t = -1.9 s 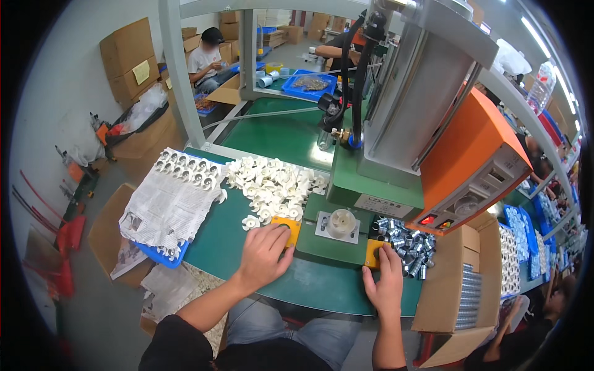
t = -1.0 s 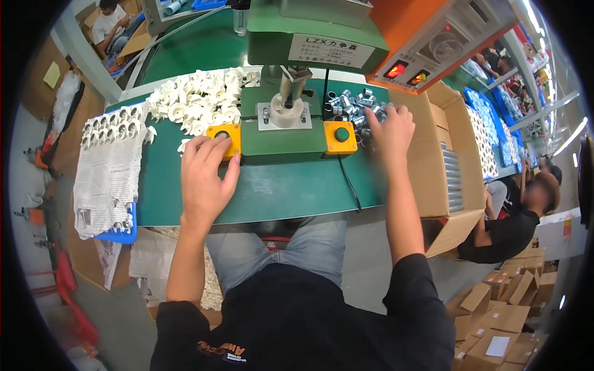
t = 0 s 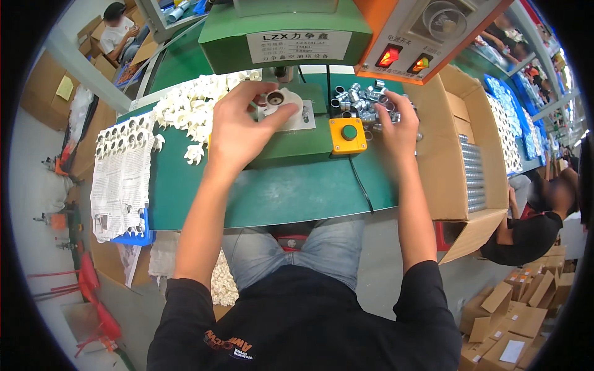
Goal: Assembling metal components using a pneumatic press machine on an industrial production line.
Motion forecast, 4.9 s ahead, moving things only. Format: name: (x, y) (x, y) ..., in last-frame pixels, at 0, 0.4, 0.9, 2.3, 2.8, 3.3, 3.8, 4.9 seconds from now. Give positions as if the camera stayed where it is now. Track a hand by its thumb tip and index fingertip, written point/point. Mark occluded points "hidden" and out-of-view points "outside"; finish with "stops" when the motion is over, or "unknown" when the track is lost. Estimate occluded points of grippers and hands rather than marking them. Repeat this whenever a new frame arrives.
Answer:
white plastic impeller: (274, 100) (154, 156) (96, 175) (97, 168) stops
white plastic impeller: (194, 154) (194, 154) (194, 154) (191, 140) (272, 107) (284, 106) (284, 109) (284, 81)
shiny metal sleeve: (384, 100) (400, 105) (399, 103) (289, 82) (283, 78) stops
shiny metal sleeve: hidden hidden hidden hidden (347, 110) (306, 191) (305, 193) (335, 134)
left hand: (288, 107)/(273, 91) (171, 159)/(158, 146) (107, 167)/(98, 167) (197, 148)/(182, 136) (275, 120)/(260, 101) (290, 134)/(279, 102) (242, 166)/(227, 144) (296, 98)/(273, 73)
right hand: (377, 106)/(386, 93) (390, 103)/(397, 93) (394, 105)/(400, 96) (301, 80)/(279, 78) (346, 117)/(347, 106) (307, 201)/(310, 183) (339, 158)/(349, 135) (330, 140)/(347, 117)

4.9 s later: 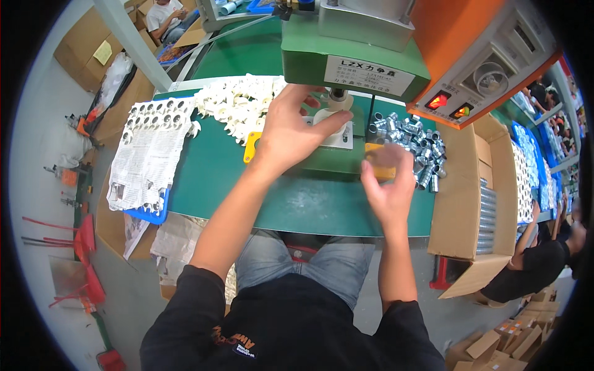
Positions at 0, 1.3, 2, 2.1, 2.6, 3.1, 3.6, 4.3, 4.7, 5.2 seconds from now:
white plastic impeller: (338, 101) (138, 134) stops
white plastic impeller: (193, 129) (193, 129) (209, 129) (242, 127) (325, 121) (332, 119) (330, 124) (330, 124) (337, 102) (217, 121)
shiny metal sleeve: (338, 96) (133, 136) (138, 138) (138, 138) (138, 138) (138, 138) (138, 138) (138, 138) (138, 138) hidden
shiny metal sleeve: (371, 160) (406, 171) hidden hidden hidden hidden hidden hidden hidden hidden
shiny metal sleeve: hidden hidden hidden hidden hidden hidden hidden (391, 124) (380, 124) (338, 102)
left hand: (344, 119)/(326, 89) (146, 133)/(137, 125) (206, 140)/(210, 122) (243, 142)/(243, 120) (338, 137)/(329, 114) (336, 140)/(328, 122) (278, 168)/(269, 148) (291, 152)/(282, 136) (351, 118)/(332, 92) (227, 132)/(214, 114)
right hand: (365, 164)/(385, 146) (396, 169)/(401, 155) (397, 183)/(405, 172) (396, 183)/(404, 172) (383, 179)/(393, 167) (375, 174)/(387, 158) (372, 179)/(385, 164) (387, 127)/(396, 118) (378, 132)/(391, 121) (335, 105)/(350, 96)

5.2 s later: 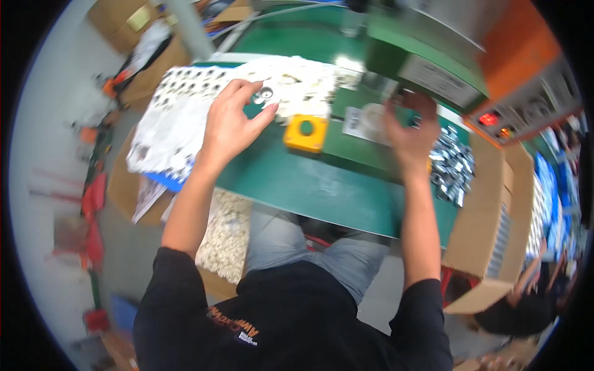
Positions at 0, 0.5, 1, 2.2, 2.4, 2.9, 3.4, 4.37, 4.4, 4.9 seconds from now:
white plastic impeller: (265, 95) (176, 106) stops
white plastic impeller: hidden hidden (254, 85) (356, 162) (394, 127) (375, 119) (378, 122) (371, 121) stops
left hand: (273, 108)/(261, 88) (186, 109)/(176, 105) (261, 91)/(259, 74) (352, 162)/(349, 152) (338, 152)/(337, 139) (307, 147)/(308, 132) (323, 151)/(319, 137) (324, 161)/(322, 135) (322, 161)/(320, 136) (320, 149)/(316, 133)
right hand: (386, 103)/(401, 97) (384, 157)/(397, 138) (353, 209)/(355, 189) (358, 175)/(370, 156) (389, 132)/(404, 120) (380, 127)/(386, 118) (391, 129)/(394, 126) (414, 179)/(423, 165) (412, 179)/(422, 165) (406, 169)/(417, 156)

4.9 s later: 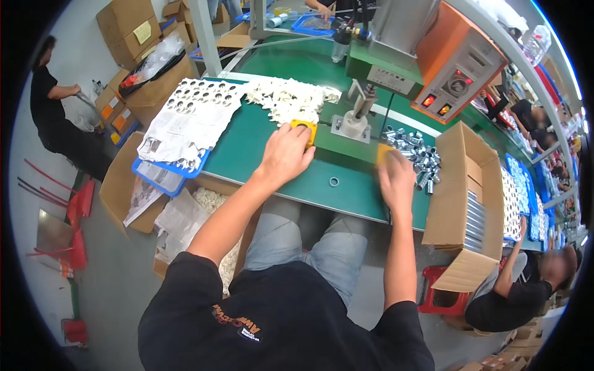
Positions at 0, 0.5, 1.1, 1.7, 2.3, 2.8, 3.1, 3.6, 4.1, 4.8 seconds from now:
white plastic impeller: (354, 122) (354, 122) (365, 106) (239, 94) (201, 111) stops
white plastic impeller: hidden hidden hidden hidden hidden hidden (264, 95) (292, 97) (353, 124) (357, 121)
shiny metal sleeve: (333, 182) (333, 182) (374, 157) (379, 103) (384, 132) hidden hidden hidden hidden hidden
left hand: (312, 148)/(309, 135) (316, 128)/(309, 116) (370, 115)/(359, 101) (246, 102)/(232, 89) (208, 115)/(195, 108) (246, 101)/(244, 88) (260, 101)/(264, 97) (298, 105)/(296, 94) (353, 132)/(348, 123) (363, 118)/(357, 120)
right hand: (382, 166)/(390, 156) (347, 190)/(354, 176) (370, 165)/(378, 150) (369, 113)/(377, 106) (382, 139)/(385, 123) (397, 177)/(398, 165) (398, 197)/(401, 187) (389, 191)/(394, 180) (396, 212)/(402, 202) (387, 207)/(393, 197)

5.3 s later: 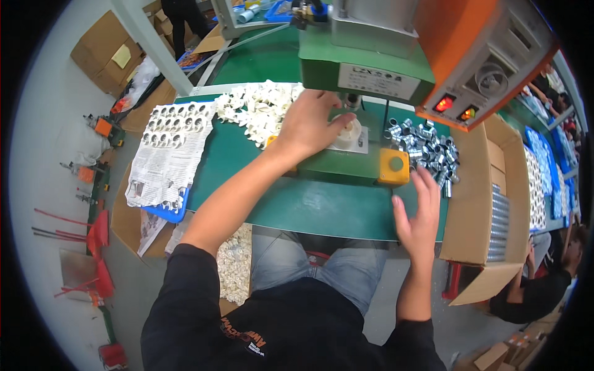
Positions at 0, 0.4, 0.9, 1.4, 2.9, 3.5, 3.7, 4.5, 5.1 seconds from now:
white plastic impeller: (348, 127) (347, 129) (347, 129) (347, 129) (254, 118) (189, 140) (190, 138) (184, 138) (184, 138)
shiny metal sleeve: hidden hidden hidden (424, 134) (350, 108) (349, 104) stops
shiny metal sleeve: hidden hidden hidden hidden hidden hidden (385, 137) (336, 209) (336, 209)
left hand: (350, 119)/(334, 108) (293, 172)/(289, 151) (290, 166)/(289, 151) (289, 163)/(288, 153) (263, 127)/(249, 110) (197, 144)/(184, 138) (199, 144)/(188, 135) (176, 147)/(165, 138) (175, 141)/(162, 137)
right hand: (397, 200)/(414, 174) (380, 188)/(400, 167) (422, 145)/(437, 127) (421, 137)/(426, 130) (343, 116)/(355, 103) (360, 115)/(378, 99) (366, 129)/(383, 101) (343, 218)/(341, 203) (344, 219)/(343, 202)

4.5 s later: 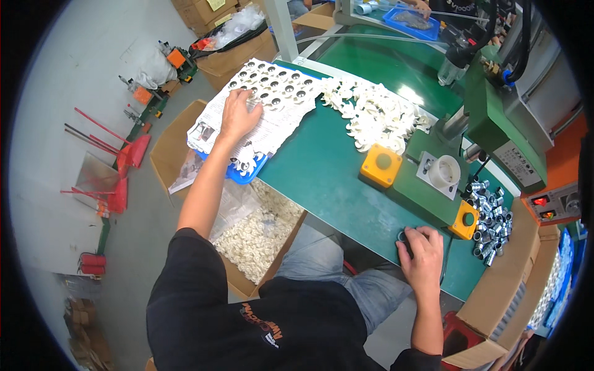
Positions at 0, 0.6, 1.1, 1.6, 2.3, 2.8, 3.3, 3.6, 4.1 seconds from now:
white plastic impeller: hidden hidden hidden (339, 93) (442, 163) (440, 167) stops
left hand: (259, 106)/(250, 92) (261, 100)/(247, 90) (303, 96)/(300, 81) (339, 89)/(337, 81) (441, 149)/(430, 149) (437, 148)/(430, 139) (366, 174)/(371, 152) (364, 174)/(370, 152) (366, 168)/(373, 153)
right hand: (401, 246)/(408, 231) (401, 247)/(409, 231) (404, 251)/(413, 234) (412, 254)/(425, 242) (424, 257)/(438, 249) (436, 237)/(455, 227) (442, 224)/(466, 216) (441, 225)/(464, 217) (446, 223)/(461, 215)

